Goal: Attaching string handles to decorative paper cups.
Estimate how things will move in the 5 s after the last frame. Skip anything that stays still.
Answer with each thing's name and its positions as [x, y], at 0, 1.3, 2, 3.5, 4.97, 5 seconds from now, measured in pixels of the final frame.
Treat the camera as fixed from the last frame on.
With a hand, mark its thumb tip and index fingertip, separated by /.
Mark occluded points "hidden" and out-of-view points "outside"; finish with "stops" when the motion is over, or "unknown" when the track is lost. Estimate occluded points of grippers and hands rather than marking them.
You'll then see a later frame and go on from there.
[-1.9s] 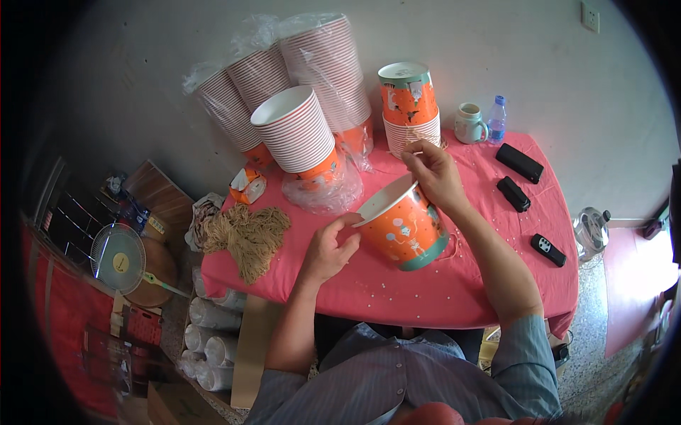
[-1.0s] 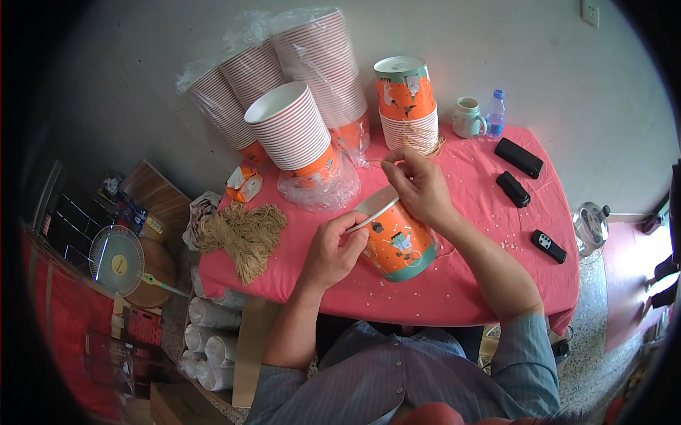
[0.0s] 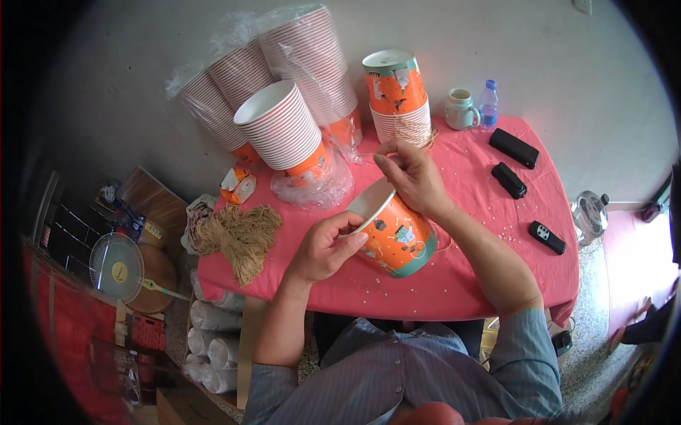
orange patterned paper cup: [393, 229] [347, 192] [344, 193] [356, 206] [361, 192] [361, 192]
piece of twine: [381, 157] [350, 197] [352, 197] [383, 168] [408, 156] [407, 155]
left hand: [365, 235]/[370, 232] [340, 206]/[334, 209] [351, 206]/[344, 208] [377, 164]/[378, 154] [402, 178]/[403, 181] [402, 178]/[402, 181]
right hand: [378, 160]/[380, 159] [361, 203]/[361, 196] [363, 202]/[363, 195] [383, 173]/[382, 174] [410, 136]/[408, 131] [411, 135]/[409, 130]

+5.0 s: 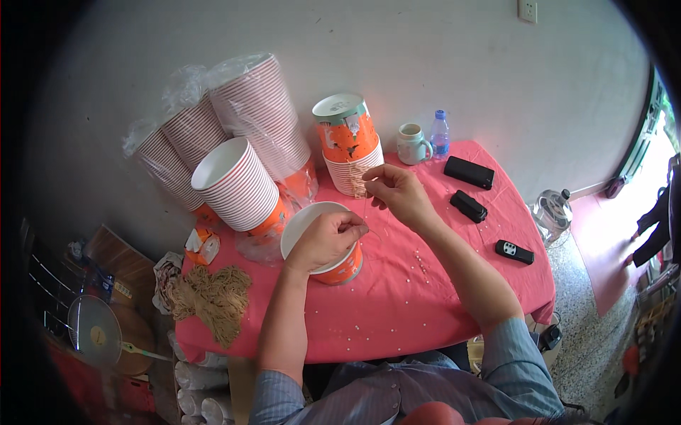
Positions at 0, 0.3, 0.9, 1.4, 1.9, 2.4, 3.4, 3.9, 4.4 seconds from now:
piece of twine: [366, 204] [362, 204] [363, 203] [360, 223] [354, 221] [353, 217] [348, 214] stops
left hand: [364, 228]/[365, 230] [352, 216]/[353, 221] [352, 215]/[353, 220] [351, 212]/[353, 219] [350, 214]/[355, 220] [352, 217]/[356, 221] [341, 208]/[345, 217] [338, 208]/[341, 212] [339, 206]/[342, 208]
right hand: [368, 184]/[365, 179] [372, 195]/[372, 191] [373, 199]/[376, 199] [373, 221]/[373, 219] [357, 214]/[359, 210] [357, 210]/[358, 206] [351, 214]/[351, 213] [354, 214]/[354, 211] [355, 213]/[355, 207]

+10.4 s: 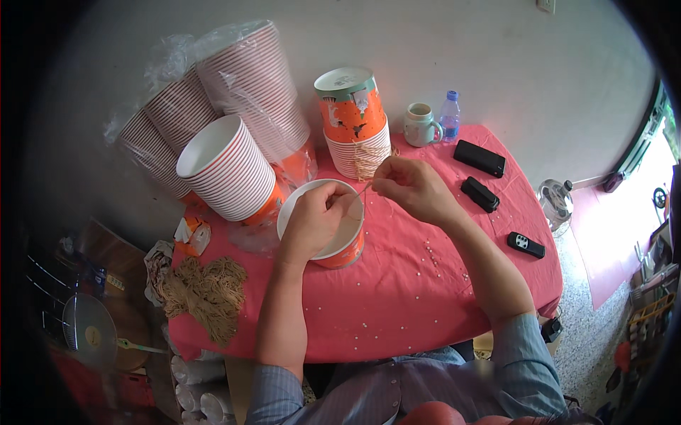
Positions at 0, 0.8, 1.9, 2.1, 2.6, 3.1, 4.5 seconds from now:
orange patterned paper cup: [327, 226] [327, 226] [323, 224] [361, 223] [328, 218] [328, 218] [369, 207]
piece of twine: [363, 191] [380, 182] [469, 176] [417, 235] [377, 238] [375, 243] [368, 192]
left hand: [349, 196]/[350, 196] [363, 207]/[360, 204] [387, 219]/[384, 210] [361, 202]/[362, 192] [354, 207]/[349, 183] [351, 201]/[349, 197] [335, 218]/[334, 221]
right hand: [379, 185]/[381, 185] [404, 157]/[401, 161] [522, 122]/[511, 112] [425, 162]/[420, 156] [369, 201]/[370, 195] [364, 206]/[363, 199] [375, 192]/[374, 188]

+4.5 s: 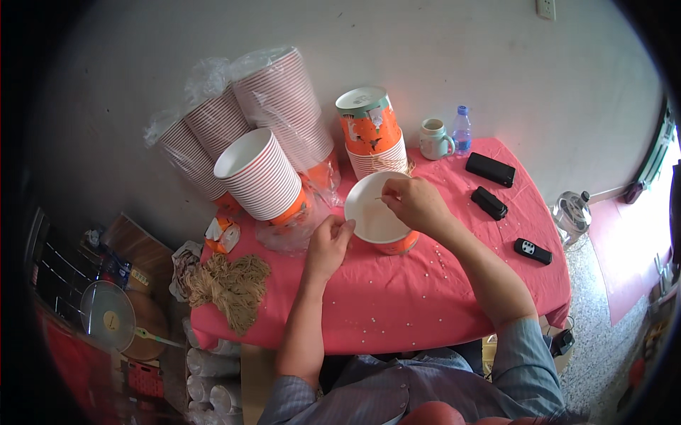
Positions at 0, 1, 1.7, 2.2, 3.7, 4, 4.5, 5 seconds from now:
orange patterned paper cup: [383, 212] [399, 219] [402, 220] [403, 219] [401, 207] stops
piece of twine: [381, 199] [435, 212] [439, 215] [441, 213] [431, 202] stops
left hand: [351, 221]/[352, 225] [365, 237]/[365, 221] [368, 235]/[368, 223] [369, 236]/[367, 221] [364, 237]/[368, 242] [361, 232]/[360, 229] [353, 230]/[369, 239] [363, 231]/[359, 228]
right hand: [387, 199]/[387, 196] [373, 223]/[376, 221] [373, 223]/[376, 223] [374, 222]/[377, 218] [369, 231]/[370, 228] stops

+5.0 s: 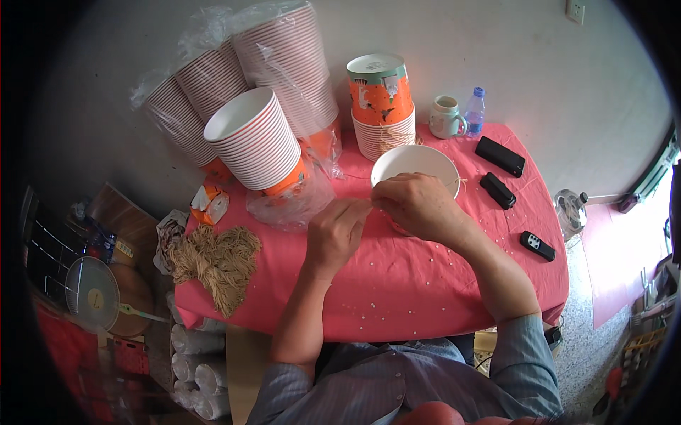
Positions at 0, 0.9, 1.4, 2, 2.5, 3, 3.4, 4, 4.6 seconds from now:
orange patterned paper cup: [415, 186] [416, 186] [413, 187] [401, 198] [395, 212] [397, 213] [397, 213] [397, 212] [412, 196]
piece of twine: [449, 184] [449, 186] [447, 186] [435, 189] [428, 203] [431, 203] [431, 203] [431, 200] [368, 210]
left hand: [372, 208]/[366, 203] [369, 207]/[369, 207] [368, 211]/[368, 212] [354, 196]/[359, 193] [349, 202]/[350, 202] [351, 202]/[351, 202] [350, 202]/[352, 202] [352, 201]/[351, 199] [358, 213]/[364, 201]
right hand: [383, 205]/[382, 202] [381, 203]/[385, 200] [379, 203]/[382, 202] [377, 211]/[384, 220] [366, 222]/[373, 225] [365, 225]/[372, 227] [364, 228]/[371, 229] [365, 226]/[372, 226] [376, 206]/[382, 209]

